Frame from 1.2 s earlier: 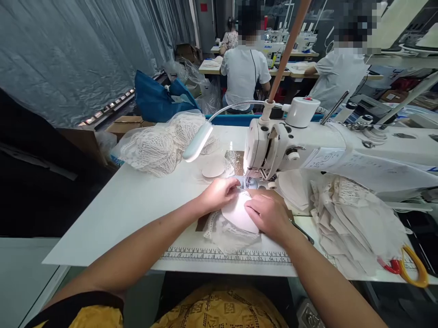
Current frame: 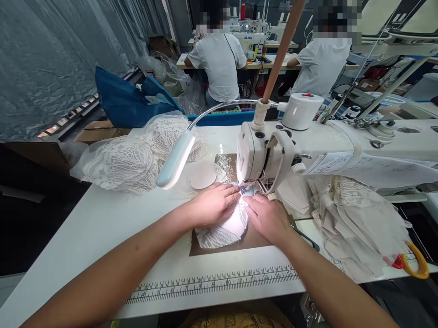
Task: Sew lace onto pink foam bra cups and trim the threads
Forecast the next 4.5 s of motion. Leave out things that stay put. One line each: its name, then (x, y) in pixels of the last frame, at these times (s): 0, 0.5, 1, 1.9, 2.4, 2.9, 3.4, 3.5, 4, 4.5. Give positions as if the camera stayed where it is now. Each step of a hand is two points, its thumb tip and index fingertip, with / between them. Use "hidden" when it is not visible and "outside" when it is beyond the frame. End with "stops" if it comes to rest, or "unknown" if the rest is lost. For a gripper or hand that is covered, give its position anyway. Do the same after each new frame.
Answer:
pink foam bra cup with white lace: (223, 224) (228, 218) (228, 219) (226, 214) (227, 213) (228, 210) (226, 203) (226, 200) (226, 191) (224, 190)
left hand: (234, 209)/(241, 197) (238, 219)/(242, 210) (236, 218)/(242, 209) (237, 211)/(243, 204) (239, 208)/(241, 200) (233, 205)/(243, 200) (234, 202)/(241, 195) (234, 201)/(240, 194) (234, 208)/(230, 206) (231, 201)/(227, 207)

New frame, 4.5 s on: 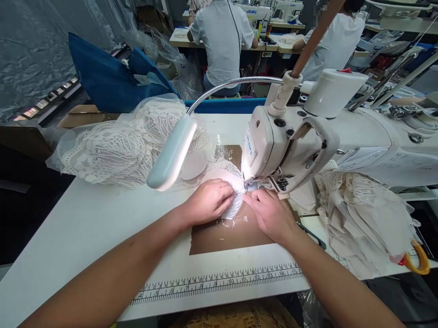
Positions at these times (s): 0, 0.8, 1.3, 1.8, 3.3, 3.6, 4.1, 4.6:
pink foam bra cup with white lace: (227, 185) (226, 183) (225, 185) (224, 183) (224, 180) (223, 177) (221, 176) (229, 203)
left hand: (234, 197)/(229, 203) (236, 212)/(245, 198) (231, 209)/(243, 203) (234, 210)/(246, 207) (233, 203)/(244, 192) (232, 199)/(244, 193) (232, 196)/(242, 186) (235, 236)/(234, 217)
right hand: (259, 205)/(243, 198) (260, 205)/(246, 195) (262, 210)/(246, 206) (263, 214)/(247, 213) (263, 210)/(247, 207) (262, 204)/(246, 195) (263, 204)/(247, 193) (262, 203)/(252, 195)

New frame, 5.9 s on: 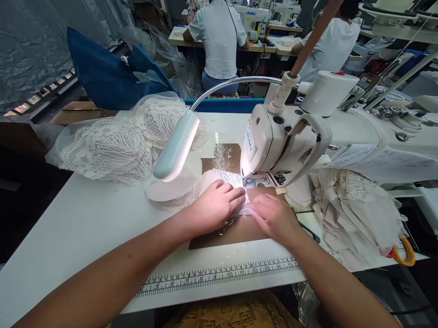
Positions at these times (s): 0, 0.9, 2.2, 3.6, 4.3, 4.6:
pink foam bra cup with white lace: (222, 191) (217, 179) (227, 229) (231, 256) (236, 247) (242, 248)
black thread snips: (310, 233) (310, 233) hidden (252, 227) (258, 224) (272, 229)
left hand: (236, 205)/(244, 199) (231, 190)/(238, 180) (230, 215)/(232, 195) (245, 238)/(220, 239) (211, 229)/(223, 214) (204, 224)/(203, 228)
right hand: (252, 209)/(248, 210) (248, 201)/(242, 191) (302, 227)/(288, 211) (245, 232)/(241, 223) (250, 227)/(249, 229) (262, 232)/(259, 231)

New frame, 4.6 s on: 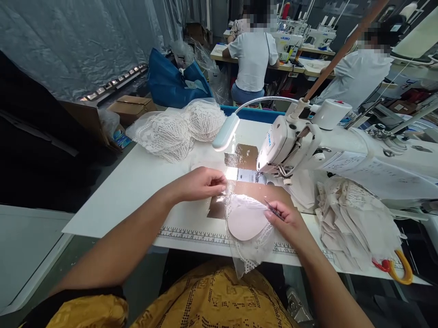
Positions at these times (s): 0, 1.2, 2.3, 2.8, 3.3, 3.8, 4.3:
pink foam bra cup with white lace: (248, 224) (241, 232) (264, 225) stops
pink foam bra cup with white lace: (207, 160) (207, 160) (220, 199) (225, 205) (223, 213) (225, 215) (232, 216)
black thread snips: (274, 210) (255, 206) (252, 196) (252, 194) (251, 195) (251, 196) (255, 193)
left hand: (226, 193)/(223, 197) (252, 207)/(240, 218) (235, 181)/(233, 181) (230, 188)/(239, 180) (243, 197)/(241, 201) (246, 199)/(237, 205) (231, 206)/(231, 204)
right hand: (266, 211)/(264, 213) (251, 208)/(248, 207) (244, 202)/(244, 200) (243, 197)/(249, 206) unknown

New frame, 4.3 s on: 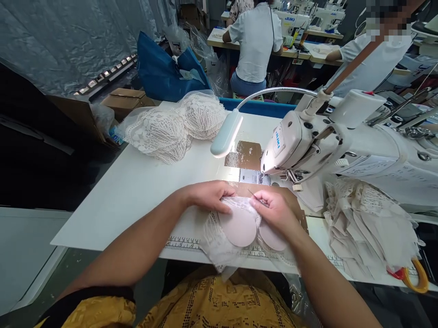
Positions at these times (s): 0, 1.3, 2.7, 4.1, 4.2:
pink foam bra cup with white lace: (235, 226) (226, 220) (230, 227) (228, 219) (228, 219)
black thread snips: (261, 200) (266, 199) (251, 202) (288, 216) (293, 224)
left hand: (234, 213)/(234, 210) (247, 201)/(243, 205) (250, 206)/(242, 211) (232, 171)/(239, 186) (226, 164)/(236, 180)
right hand: (249, 203)/(249, 206) (254, 202)/(252, 193) (247, 206)/(246, 198) (275, 220)/(276, 210) (281, 226)/(282, 219)

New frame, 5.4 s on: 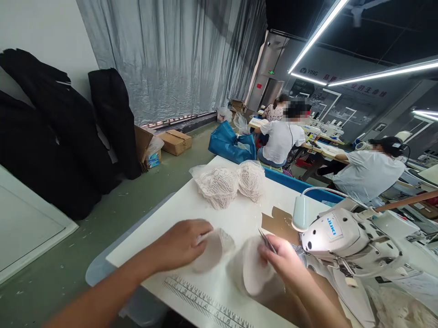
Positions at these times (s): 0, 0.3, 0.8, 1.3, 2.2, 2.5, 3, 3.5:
pink foam bra cup with white lace: (255, 266) (256, 165) (255, 174) stops
pink foam bra cup with white lace: (211, 251) (228, 153) (220, 182) (225, 177) (221, 179) stops
black thread snips: (268, 242) (268, 175) (320, 251) outside hidden hidden outside outside
sheer pale mesh piece: (362, 294) (362, 294) (362, 294) (362, 294) outside outside outside (231, 270)
left hand: (207, 239)/(211, 237) (222, 163)/(224, 159) (236, 191)/(233, 170) (253, 211)/(253, 199) outside/(347, 319) (305, 319)/(299, 308) (287, 303)/(281, 310) (232, 233)/(224, 225)
right hand: (256, 235)/(258, 248) (262, 178)/(256, 171) (283, 246)/(268, 228) outside outside outside/(348, 326) outside outside

